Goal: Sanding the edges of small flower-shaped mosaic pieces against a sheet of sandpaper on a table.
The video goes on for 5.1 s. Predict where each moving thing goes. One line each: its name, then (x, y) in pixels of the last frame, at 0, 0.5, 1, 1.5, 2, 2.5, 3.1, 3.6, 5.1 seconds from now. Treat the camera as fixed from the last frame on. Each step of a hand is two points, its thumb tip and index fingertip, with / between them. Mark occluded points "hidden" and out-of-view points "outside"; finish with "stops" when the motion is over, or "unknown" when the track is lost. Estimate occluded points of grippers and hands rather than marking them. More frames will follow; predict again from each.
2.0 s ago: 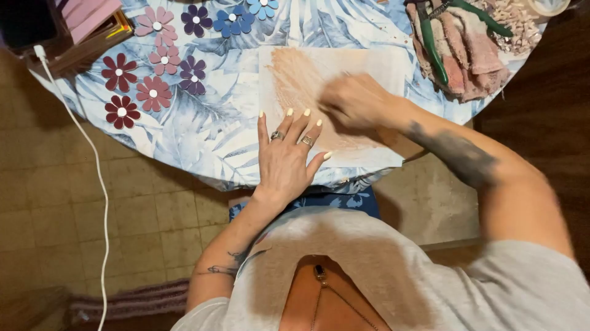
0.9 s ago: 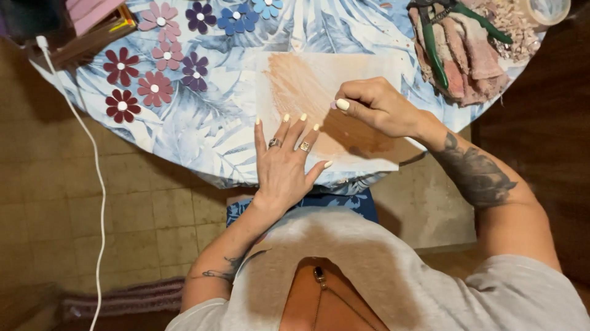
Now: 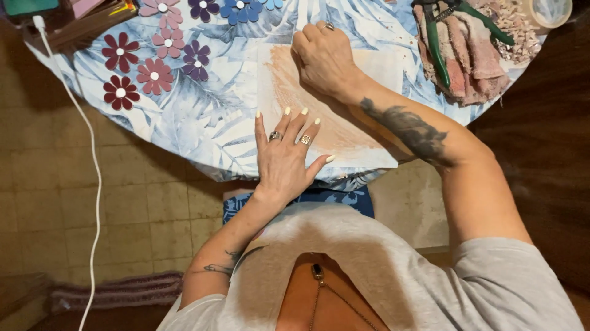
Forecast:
small mauve petal-shaped mosaic piece: hidden hidden (330, 120) (352, 123) hidden hidden (345, 119) (344, 116) (352, 112)
left hand: (328, 155)/(317, 125) (327, 153)/(314, 123) (327, 130)/(328, 119) (332, 142)/(327, 122) (329, 164)/(323, 126) (334, 167)/(323, 128) (336, 132)/(345, 108) (341, 135)/(343, 108) (342, 140)/(334, 103)
right hand: (295, 43)/(305, 51) (391, 98)/(394, 105) (333, 118)/(347, 125) (357, 126)/(361, 122) (299, 48)/(303, 55) (401, 109)/(401, 113) (346, 116)/(348, 124) (344, 112)/(347, 131) (353, 115)/(359, 120)

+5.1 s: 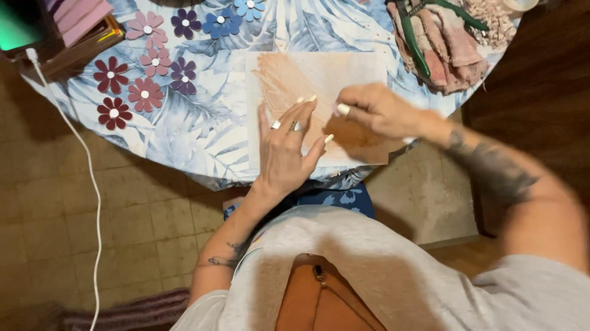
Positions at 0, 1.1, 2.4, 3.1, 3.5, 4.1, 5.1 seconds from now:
small mauve petal-shaped mosaic piece: (336, 110) hidden (319, 112) (326, 109) (319, 113) (318, 111) hidden
left hand: (328, 138)/(316, 102) (330, 160)/(325, 129) (324, 125)/(327, 91) (324, 113)/(329, 98) (325, 118)/(328, 100) (320, 115)/(324, 98) (314, 149)/(311, 127)
right hand: (337, 113)/(343, 117) (361, 127)/(372, 125) (319, 111)/(316, 124) (314, 114)/(328, 119) (315, 99)/(317, 116) (321, 99)/(319, 123) (315, 90)/(324, 96)

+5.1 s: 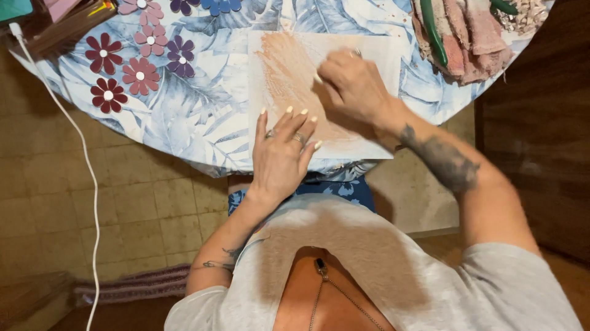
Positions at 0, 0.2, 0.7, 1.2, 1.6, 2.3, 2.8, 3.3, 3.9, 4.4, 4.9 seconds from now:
small mauve petal-shaped mosaic piece: hidden hidden hidden (329, 106) (331, 105) (334, 119) hidden hidden (337, 116) hidden hidden
left hand: (318, 142)/(315, 119) (319, 148)/(316, 127) (321, 143)/(312, 113) (316, 110)/(334, 93) (324, 114)/(334, 95) (327, 124)/(331, 110) (315, 152)/(318, 129) (325, 139)/(320, 114) (337, 124)/(336, 112) (330, 162)/(326, 131) (331, 166)/(325, 130)
right hand: (322, 77)/(331, 84) (311, 56)/(318, 64) (369, 84)/(375, 88) (340, 103)/(328, 112) (340, 102)/(327, 110) (338, 118)/(337, 120) (296, 73)/(303, 81) (372, 104)/(373, 101) (341, 114)/(342, 121) (339, 115)/(347, 111) (348, 116)/(357, 112)

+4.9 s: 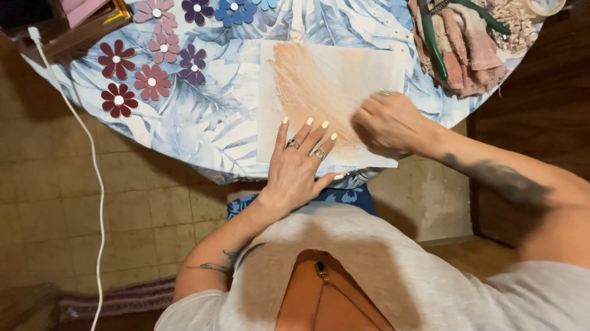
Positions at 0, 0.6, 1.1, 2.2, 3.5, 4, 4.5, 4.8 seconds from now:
left hand: (339, 175)/(334, 139) (340, 174)/(333, 139) (329, 112)/(334, 115) (325, 165)/(323, 137) (323, 165)/(322, 138) (328, 148)/(326, 124) (346, 138)/(352, 111) (337, 143)/(340, 112)
right hand: (356, 126)/(364, 123) (380, 140)/(387, 133) (357, 115)/(343, 125) (350, 131)/(355, 128) (303, 71)/(310, 62) (383, 114)/(391, 115) (358, 115)/(346, 125) (348, 122)/(349, 126)

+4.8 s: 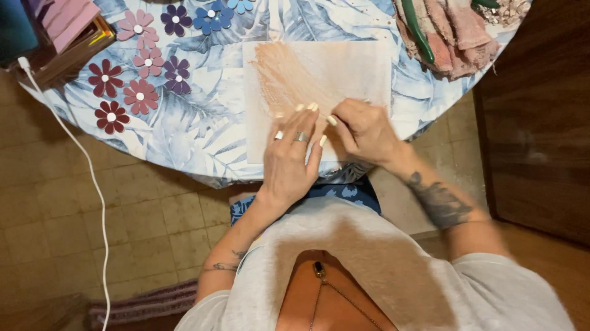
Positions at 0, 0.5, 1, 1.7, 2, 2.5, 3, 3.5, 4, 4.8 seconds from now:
small mauve petal-shaped mosaic piece: hidden hidden hidden (323, 108) (320, 113) (315, 118) (317, 120) (314, 129) hidden hidden
left hand: (319, 140)/(317, 110) (313, 152)/(311, 129) (317, 150)/(312, 122) (319, 121)/(319, 101) (320, 120)/(321, 101) (308, 128)/(322, 102) (311, 131)/(322, 111) (307, 139)/(314, 123) (308, 166)/(303, 138) (315, 176)/(304, 140)
right hand: (330, 118)/(332, 122) (334, 119)/(342, 117) (366, 105)/(373, 99) (335, 105)/(319, 118) (329, 111)/(315, 120) (322, 131)/(307, 133) (326, 119)/(313, 129) (317, 127)/(317, 138) (350, 128)/(354, 124) (320, 106)/(327, 98)

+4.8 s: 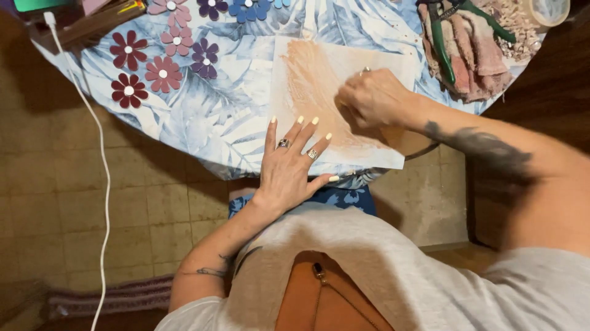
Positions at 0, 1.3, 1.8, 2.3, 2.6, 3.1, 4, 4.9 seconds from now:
left hand: (334, 175)/(328, 139) (330, 117)/(341, 100) (322, 124)/(335, 110) (319, 131)/(326, 123) (335, 169)/(333, 142) (339, 178)/(334, 145) (333, 128)/(340, 109) (331, 151)/(327, 131)
right hand: (343, 109)/(352, 102) (342, 110)/(339, 126) (332, 119)/(341, 134) (323, 122)/(331, 139) (320, 77)/(334, 83) (372, 146)/(373, 139) (344, 118)/(335, 132) (390, 135)/(395, 133)

